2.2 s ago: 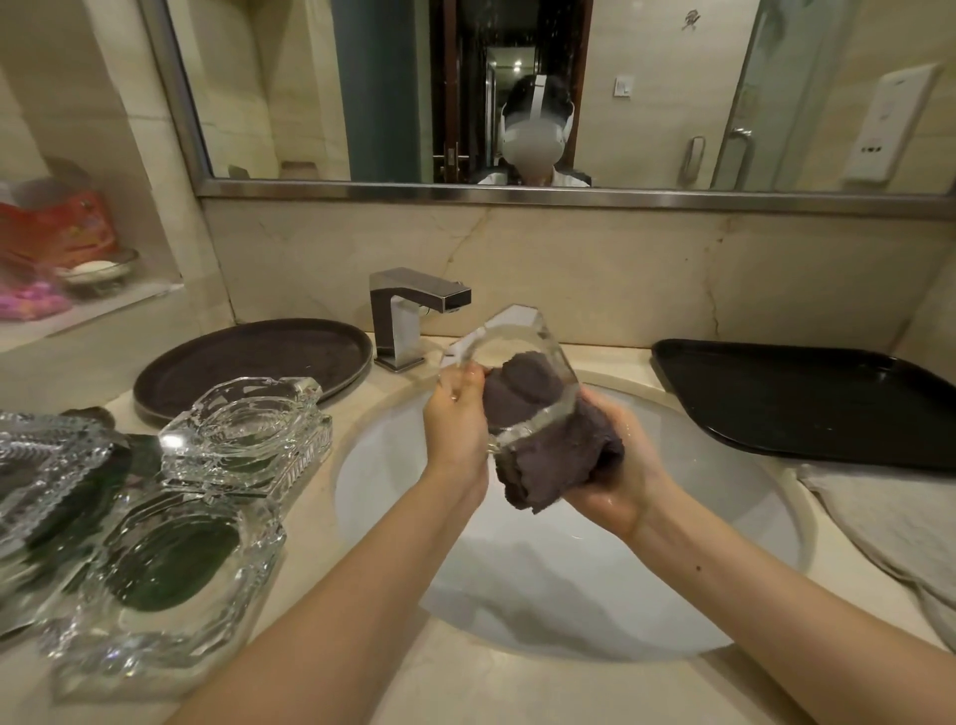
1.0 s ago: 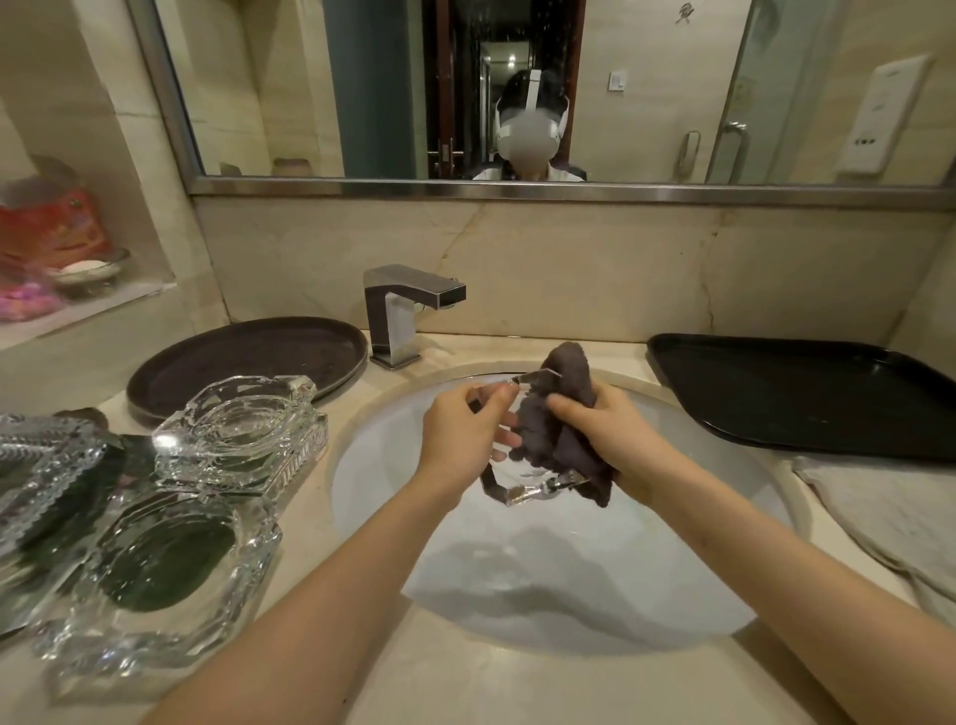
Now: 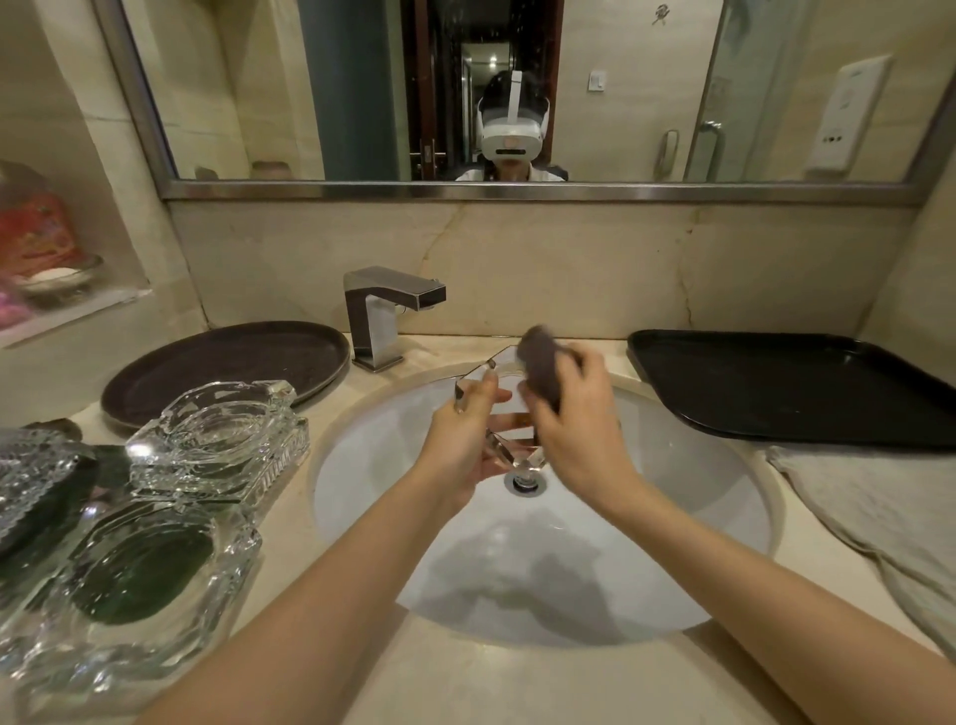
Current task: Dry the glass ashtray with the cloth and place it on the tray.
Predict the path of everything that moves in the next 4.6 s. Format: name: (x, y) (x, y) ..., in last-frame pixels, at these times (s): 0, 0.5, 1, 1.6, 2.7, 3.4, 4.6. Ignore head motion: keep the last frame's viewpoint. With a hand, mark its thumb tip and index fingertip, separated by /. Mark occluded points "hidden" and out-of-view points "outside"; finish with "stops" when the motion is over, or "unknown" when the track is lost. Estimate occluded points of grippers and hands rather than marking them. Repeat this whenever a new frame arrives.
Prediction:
octagonal clear glass ashtray: (500, 404) (492, 420) (494, 389) (510, 411) (521, 425) (496, 422) (504, 384)
dark gray cloth: (541, 366) (507, 388) (481, 422) (558, 365) (569, 415) (511, 396) (572, 406)
left hand: (492, 372)/(514, 397) (457, 375)/(493, 394) (448, 367)/(485, 390) (490, 387)/(503, 399) (509, 410)/(515, 411) (485, 424)/(504, 407) (492, 378)/(497, 378)
right hand: (521, 372)/(540, 349) (493, 416)/(485, 401) (479, 428)/(473, 427) (568, 373)/(555, 355) (549, 375)/(555, 378) (503, 436)/(494, 397) (586, 395)/(561, 375)

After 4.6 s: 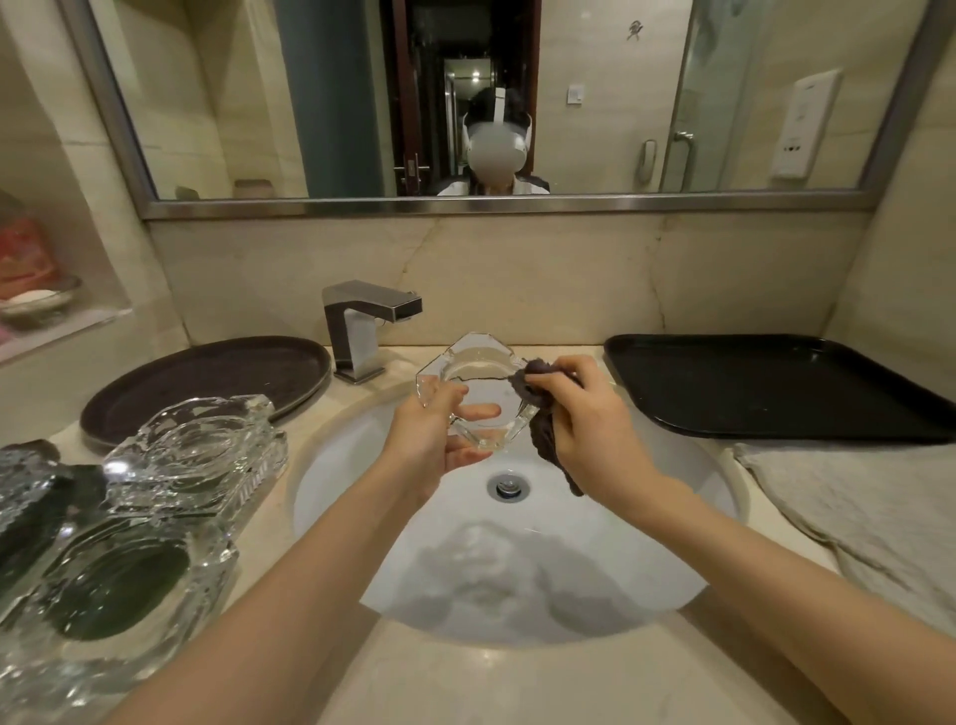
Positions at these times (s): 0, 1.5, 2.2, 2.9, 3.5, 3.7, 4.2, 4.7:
octagonal clear glass ashtray: (475, 392) (649, 347) (661, 357) (665, 351) (659, 357) stops
octagonal clear glass ashtray: (194, 437) (194, 437) (194, 437) (194, 437) (194, 437) (197, 437) (203, 438) (279, 350)
dark gray cloth: (542, 411) (698, 378) (663, 392) (680, 395) (574, 391) (452, 425) (326, 448) (465, 417)
left hand: (464, 386)/(469, 386) (622, 320)/(603, 321) (624, 333)/(613, 333) (658, 340)/(644, 332) (472, 358)/(469, 343) (324, 398)/(310, 360) (177, 424)/(152, 430) (231, 338)/(236, 341)
right hand: (554, 400)/(531, 381) (688, 378)/(671, 372) (666, 401)/(634, 388) (686, 401)/(650, 393) (567, 369)/(532, 350) (446, 393)/(398, 371) (300, 396)/(272, 403) (453, 374)/(423, 387)

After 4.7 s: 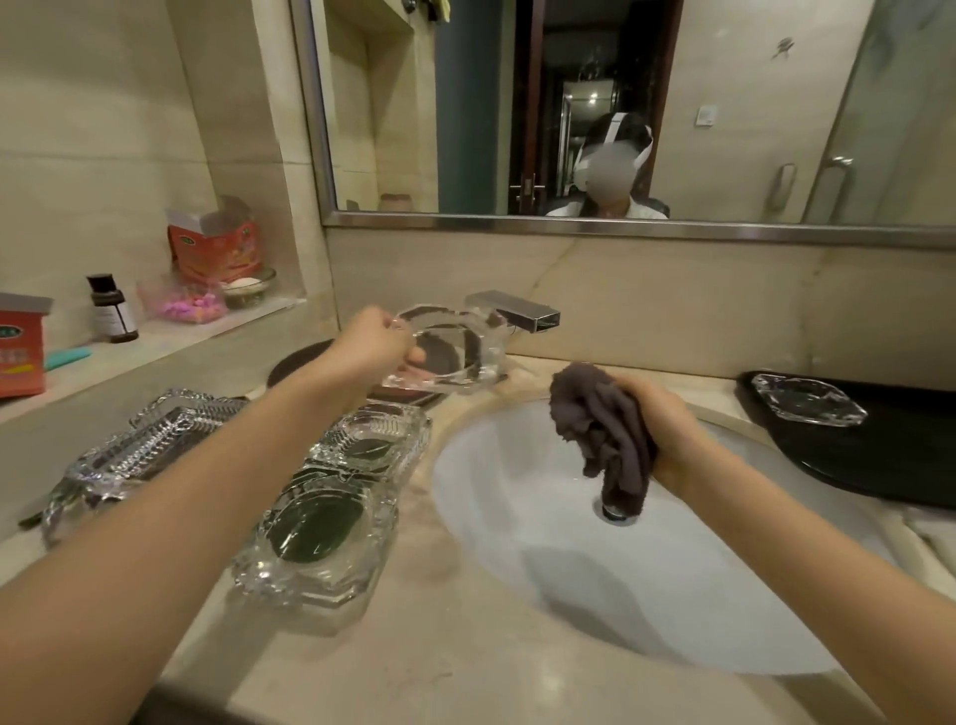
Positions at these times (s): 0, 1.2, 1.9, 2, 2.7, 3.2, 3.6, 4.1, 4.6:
octagonal clear glass ashtray: (445, 347) (615, 459) (607, 447) (613, 452) (621, 477) (633, 468) (624, 449) (622, 452) (636, 431)
dark gray cloth: (605, 431) (670, 411) (679, 462) (681, 451) (617, 421) (676, 472) (665, 469) (660, 481) (664, 419)
left hand: (410, 332)/(410, 335) (593, 440)/(600, 437) (575, 395)/(590, 419) (586, 401)/(603, 425) (599, 447)/(616, 442) (613, 425)/(622, 434) (598, 411)/(603, 410) (593, 416)/(602, 423) (610, 393)/(637, 443)
right hand: (598, 388)/(565, 396) (660, 423)/(639, 403) (660, 501)/(635, 479) (655, 498)/(634, 455) (614, 451)/(605, 410) (676, 410)/(651, 429) (644, 422)/(640, 428) (636, 426)/(621, 447) (663, 441)/(665, 420)

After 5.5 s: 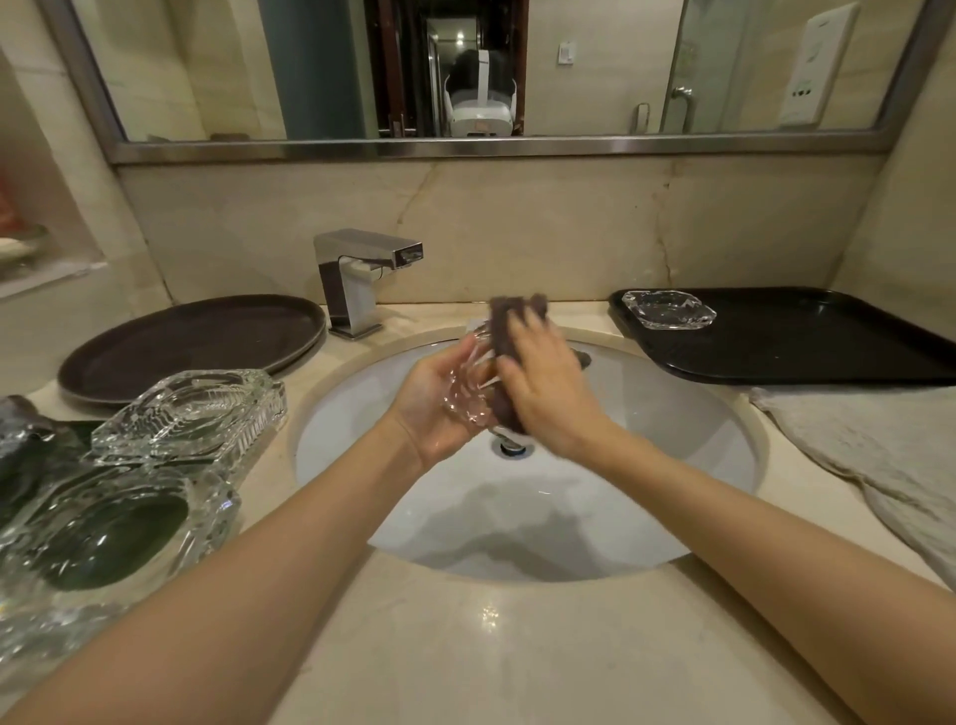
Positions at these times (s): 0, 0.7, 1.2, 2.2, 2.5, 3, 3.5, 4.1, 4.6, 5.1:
octagonal clear glass ashtray: (485, 377) (489, 360) (502, 377) (449, 362) (453, 365) (464, 370) (492, 380) (498, 359) (490, 358) (463, 347)
dark gray cloth: (515, 351) (545, 388) (540, 366) (488, 406) (493, 409) (502, 386) (557, 382) (502, 402) (553, 397) (496, 354)
left hand: (481, 335)/(522, 334) (486, 326)/(514, 317) (483, 330)/(525, 384) (444, 320)/(475, 312) (455, 326)/(480, 321) (460, 334)/(488, 321) (491, 375)/(504, 354) (491, 344)/(502, 328) (476, 337)/(481, 328) (454, 323)/(465, 319)
right hand: (499, 351)/(500, 306) (543, 333)/(520, 329) (516, 348)/(522, 330) (477, 371)/(483, 390) (497, 392)/(455, 383) (516, 409)/(499, 377) (561, 352)/(547, 340) (544, 328)/(491, 338) (537, 338)/(537, 338) (505, 379)/(490, 368)

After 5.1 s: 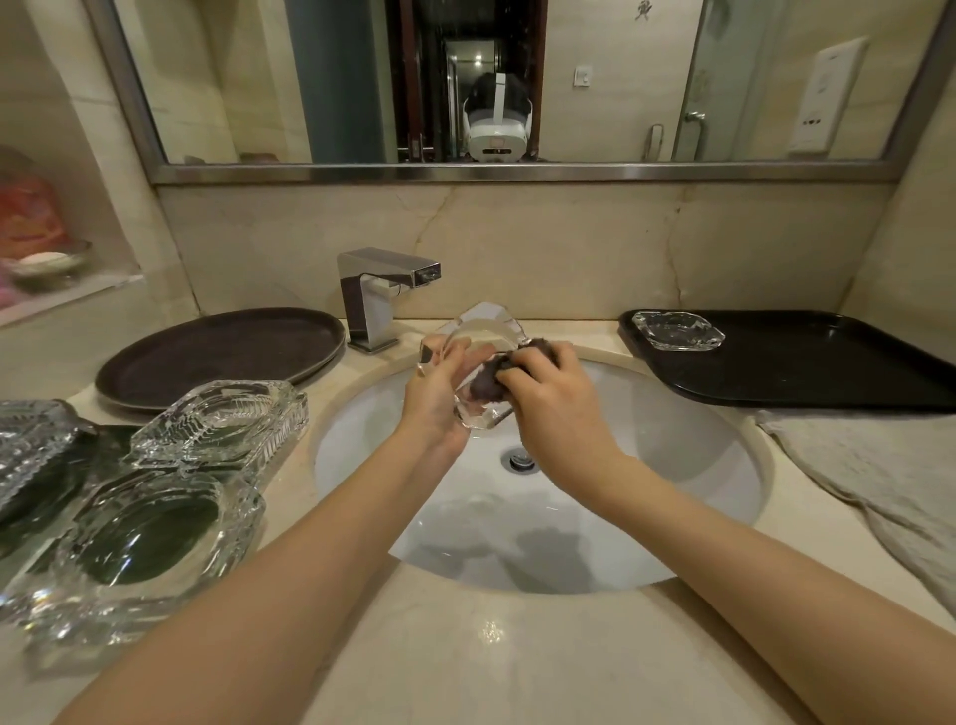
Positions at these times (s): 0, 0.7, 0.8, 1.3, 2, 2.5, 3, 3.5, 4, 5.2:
octagonal clear glass ashtray: (476, 365) (485, 366) (489, 367) (548, 327) (708, 302) (686, 317) stops
dark gray cloth: (508, 372) (530, 374) (540, 374) (611, 420) (807, 336) (771, 350) (769, 350) (787, 311) (634, 291) (495, 433)
left hand: (468, 341)/(479, 337) (480, 346)/(492, 338) (481, 345)/(495, 335) (537, 308)/(537, 304) (680, 295)/(665, 300) (655, 308)/(641, 317) (652, 306)/(641, 320) (648, 279)/(637, 285) (626, 295)/(631, 293) (522, 330)/(514, 378)
right hand: (517, 396)/(502, 385) (551, 378)/(535, 389) (561, 371)/(546, 365) (583, 314)/(574, 351) (724, 289)/(737, 308) (696, 307)/(724, 319) (693, 306)/(737, 309) (729, 255)/(753, 273) (660, 230)/(648, 244) (473, 474)/(481, 460)

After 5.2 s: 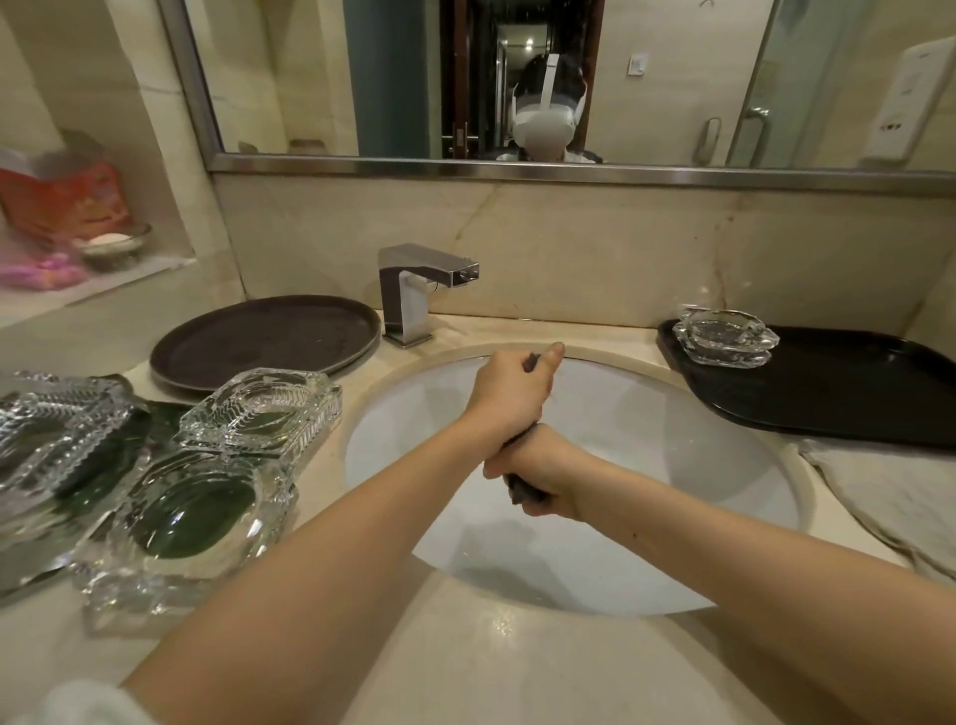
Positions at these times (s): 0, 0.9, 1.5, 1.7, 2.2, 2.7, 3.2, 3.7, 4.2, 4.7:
dark gray cloth: (523, 441) (528, 427) (543, 408) (537, 412) (527, 408) (519, 405) (511, 402) (509, 362) (519, 380) (477, 383)
left hand: (558, 339)/(546, 387) (540, 311)/(540, 357) (551, 375)/(580, 347) (566, 374)/(591, 372) (527, 314)/(535, 365) (511, 310)/(521, 349) (508, 366)/(494, 380) (477, 369)/(489, 358) (466, 308)/(478, 317) (495, 322)/(504, 333)
right hand: (497, 479)/(506, 466) (498, 446)/(508, 434) (510, 430)/(500, 424) (495, 448)/(508, 443) (501, 419)/(509, 432) (500, 408)/(501, 418) (509, 385)/(512, 393) (556, 280)/(542, 289) (569, 274)/(567, 269) (500, 330)/(473, 332)

